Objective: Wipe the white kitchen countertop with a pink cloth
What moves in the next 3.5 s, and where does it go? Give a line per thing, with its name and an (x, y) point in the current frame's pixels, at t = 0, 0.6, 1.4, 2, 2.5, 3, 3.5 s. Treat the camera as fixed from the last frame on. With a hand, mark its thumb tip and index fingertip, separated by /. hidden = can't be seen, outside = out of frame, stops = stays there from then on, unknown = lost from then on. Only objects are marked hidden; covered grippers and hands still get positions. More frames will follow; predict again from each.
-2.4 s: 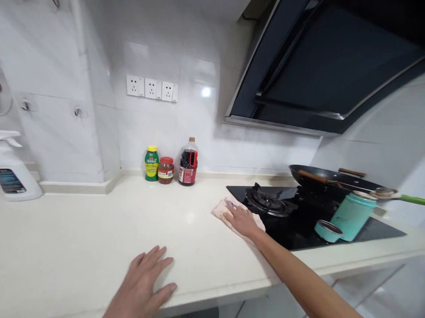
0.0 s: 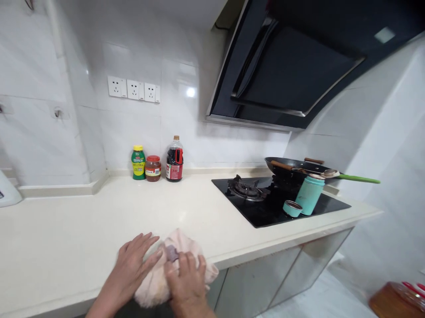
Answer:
pink cloth: (173, 268) (220, 252) (215, 241) (226, 229) (191, 208) (120, 207) (215, 237)
left hand: (156, 252)/(158, 239) (155, 252)/(156, 240) (183, 250)/(184, 237) (245, 231)/(228, 215) (204, 203)/(196, 193) (134, 197)/(125, 192) (235, 242)/(222, 218)
right hand: (171, 286)/(166, 269) (229, 268)/(220, 245) (239, 225)/(239, 219) (245, 224)/(241, 220) (245, 229)/(242, 225) stops

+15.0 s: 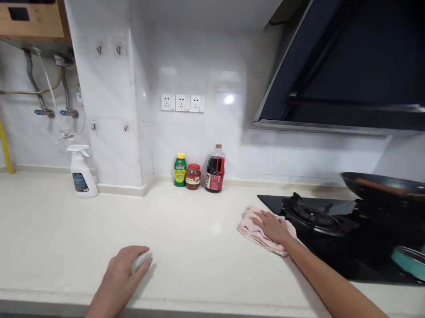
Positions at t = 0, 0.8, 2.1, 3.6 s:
pink cloth: hidden (215, 245) (268, 299) (175, 300)

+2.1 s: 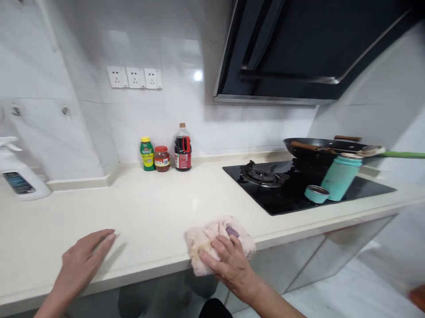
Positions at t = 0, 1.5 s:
pink cloth: (218, 243) (145, 266)
right hand: (212, 258)/(201, 253) (120, 278)/(114, 272)

